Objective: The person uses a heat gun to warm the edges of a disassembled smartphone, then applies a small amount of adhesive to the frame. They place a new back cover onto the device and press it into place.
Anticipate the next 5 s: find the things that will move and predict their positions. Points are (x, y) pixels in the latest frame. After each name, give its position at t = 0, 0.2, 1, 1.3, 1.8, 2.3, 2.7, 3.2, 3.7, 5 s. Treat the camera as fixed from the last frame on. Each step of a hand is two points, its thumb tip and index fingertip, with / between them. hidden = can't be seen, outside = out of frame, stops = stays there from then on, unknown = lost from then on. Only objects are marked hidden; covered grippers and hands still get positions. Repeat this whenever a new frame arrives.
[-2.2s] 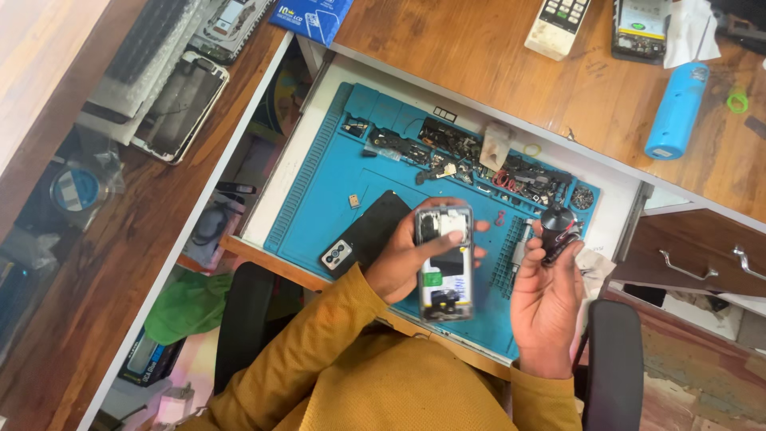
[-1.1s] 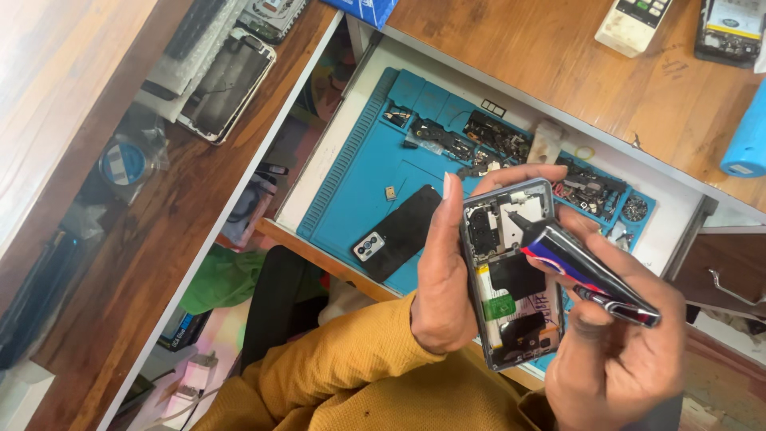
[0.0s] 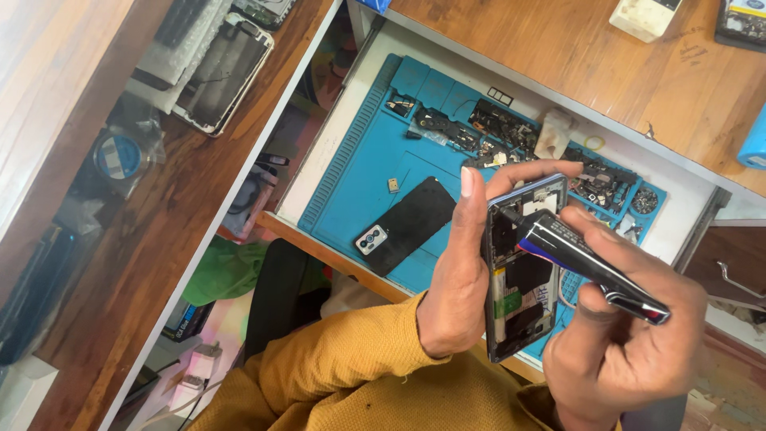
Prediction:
black, red and blue adhesive tube: (586, 263) (592, 260) (587, 265) (591, 265) (601, 263) (596, 264) (605, 259) (595, 259) (604, 255) (614, 244)
right hand: (595, 281)/(611, 262) (600, 279)/(614, 256) (600, 269)/(610, 257) (604, 276)/(617, 259) (610, 272)/(621, 258) (609, 271)/(619, 257) (609, 272)/(624, 258) (602, 269)/(620, 256) (609, 269)/(625, 254) (616, 266)/(632, 245)

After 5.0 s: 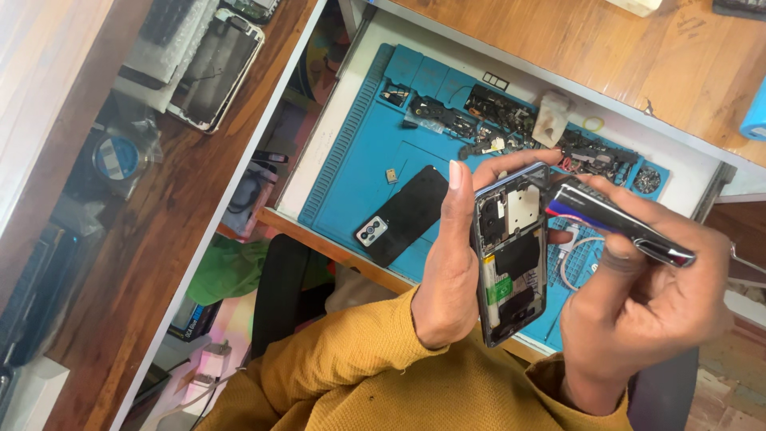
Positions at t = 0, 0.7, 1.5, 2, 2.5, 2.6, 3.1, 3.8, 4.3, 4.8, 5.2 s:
opened smartphone with exposed internals: (511, 254) (508, 254) (507, 257) (507, 256) (507, 254) (507, 255) (509, 257) (503, 253) (499, 250) (494, 248) (490, 245)
black, red and blue adhesive tube: (614, 220) (615, 219) (620, 222) (627, 219) (625, 215) (628, 216) (630, 220) (620, 226) (610, 225) (601, 221) (598, 231)
left hand: (447, 163)/(548, 154) (435, 166)/(544, 155) (438, 168)/(545, 157) (438, 167)/(545, 156) (440, 164)/(545, 157) (440, 164)/(545, 157) (442, 168)/(546, 160) (434, 164)/(542, 155) (421, 165)/(528, 153) (415, 161)/(521, 149) (412, 163)/(517, 146)
right hand: (616, 242)/(633, 221) (622, 225)/(638, 217) (626, 232)/(640, 220) (629, 233)/(644, 219) (630, 228)/(649, 218) (634, 228)/(650, 217) (640, 224)/(647, 215) (632, 226)/(636, 216) (620, 229)/(625, 220) (613, 213)/(617, 212) (616, 223)/(618, 223)

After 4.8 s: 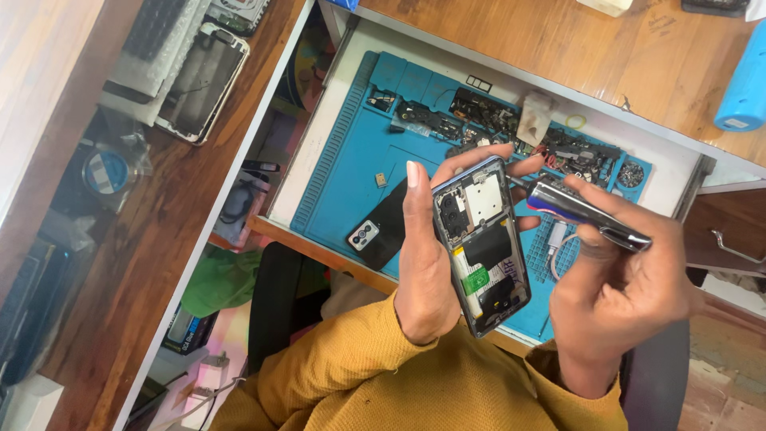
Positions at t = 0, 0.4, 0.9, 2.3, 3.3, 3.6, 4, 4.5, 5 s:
opened smartphone with exposed internals: (481, 245) (478, 243) (471, 242) (496, 219) (490, 241) (488, 246) stops
black, red and blue adhesive tube: (584, 214) (582, 225) (577, 226) (614, 200) (573, 265) (543, 267) (541, 269) (549, 262) (562, 248)
left hand: (400, 164)/(503, 148) (398, 166)/(500, 145) (390, 167)/(493, 145) (390, 178)/(467, 128) (488, 173)/(544, 152) (485, 177)/(544, 148) (483, 180)/(537, 159) (484, 179)/(544, 152) (486, 181)/(538, 159)
right hand: (594, 207)/(599, 205) (599, 216)/(600, 216) (596, 218)/(595, 218) (646, 230)/(598, 190) (583, 277)/(592, 252) (552, 272)/(562, 247) (549, 265)/(558, 247) (566, 252)/(566, 243) (573, 248)/(582, 237)

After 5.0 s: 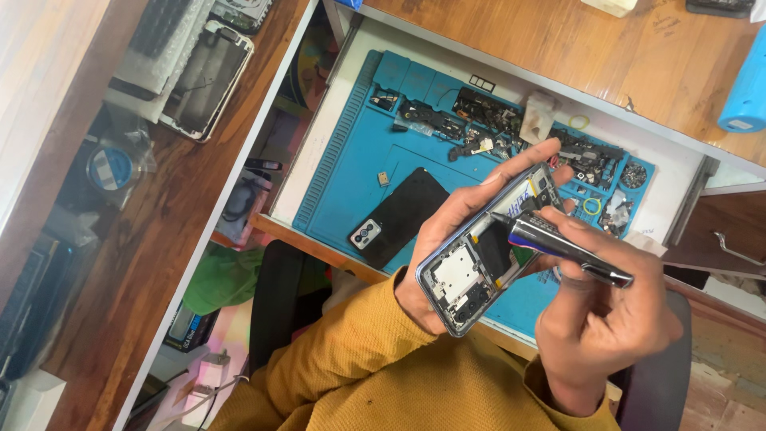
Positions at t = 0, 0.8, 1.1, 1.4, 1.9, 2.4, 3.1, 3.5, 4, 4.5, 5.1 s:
black, red and blue adhesive tube: (565, 248) (571, 248) (576, 243) (584, 241) (598, 227) (595, 225) (601, 221) (604, 218) (606, 216) (617, 211) (618, 213)
right hand: (576, 247)/(585, 237) (587, 237)/(589, 224) (597, 237)/(596, 220) (606, 232)/(603, 219) (607, 224)/(612, 215) (607, 219)/(608, 215) (611, 219)/(614, 212) (610, 219)/(616, 210) (612, 210)/(621, 212) (623, 206)/(630, 208) (625, 214)/(630, 211)

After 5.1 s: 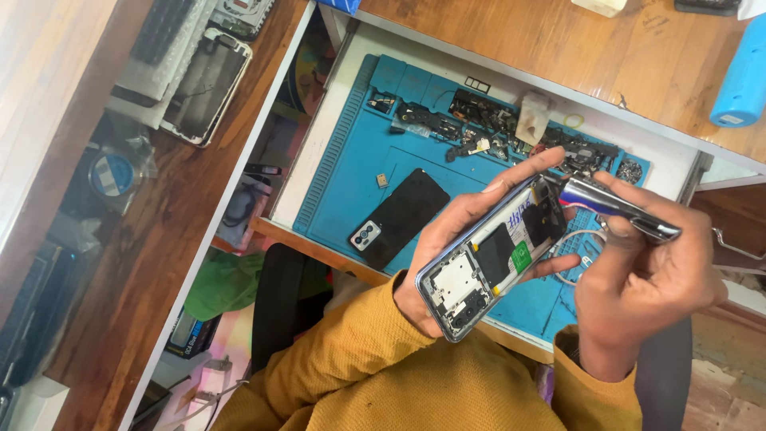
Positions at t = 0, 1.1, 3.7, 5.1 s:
opened smartphone with exposed internals: (492, 256) (491, 258) (573, 238) (569, 234)
black, red and blue adhesive tube: (614, 208) (641, 195) (699, 162) (689, 168)
right hand: (621, 208)/(626, 206) (654, 200)/(651, 178) (706, 184)/(694, 160) (699, 186)/(692, 165)

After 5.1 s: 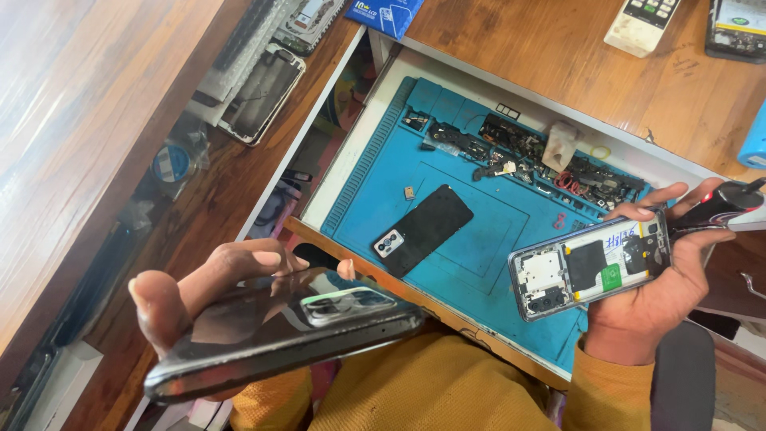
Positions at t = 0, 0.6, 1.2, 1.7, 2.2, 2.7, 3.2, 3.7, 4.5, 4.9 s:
opened smartphone with exposed internals: (589, 263) (589, 263) (586, 264) (585, 263) (573, 270) (547, 272) (522, 282) (515, 285) (500, 275) (501, 276)
black, red and blue adhesive tube: (716, 207) (716, 206) (711, 207) (710, 210) (697, 212) (671, 203) (656, 212) (711, 228) (606, 238) (598, 241)
assembled glossy dark smartphone: (285, 333) (263, 349) (129, 355) hidden hidden hidden hidden hidden hidden hidden
left hand: (249, 320)/(143, 280) (299, 278)/(288, 279) (112, 251)/(199, 213) outside outside (257, 194)/(271, 116) (517, 209)/(572, 248) (492, 199)/(571, 210) (490, 197)/(554, 182) (494, 200)/(554, 186)
right hand: (725, 225)/(719, 204) (727, 227)/(718, 205) (722, 228)/(713, 204) (723, 233)/(712, 207) (713, 233)/(698, 205) (693, 224)/(677, 178) (693, 234)/(659, 183) (718, 265)/(732, 229) (607, 236)/(628, 223) (604, 232)/(616, 227)

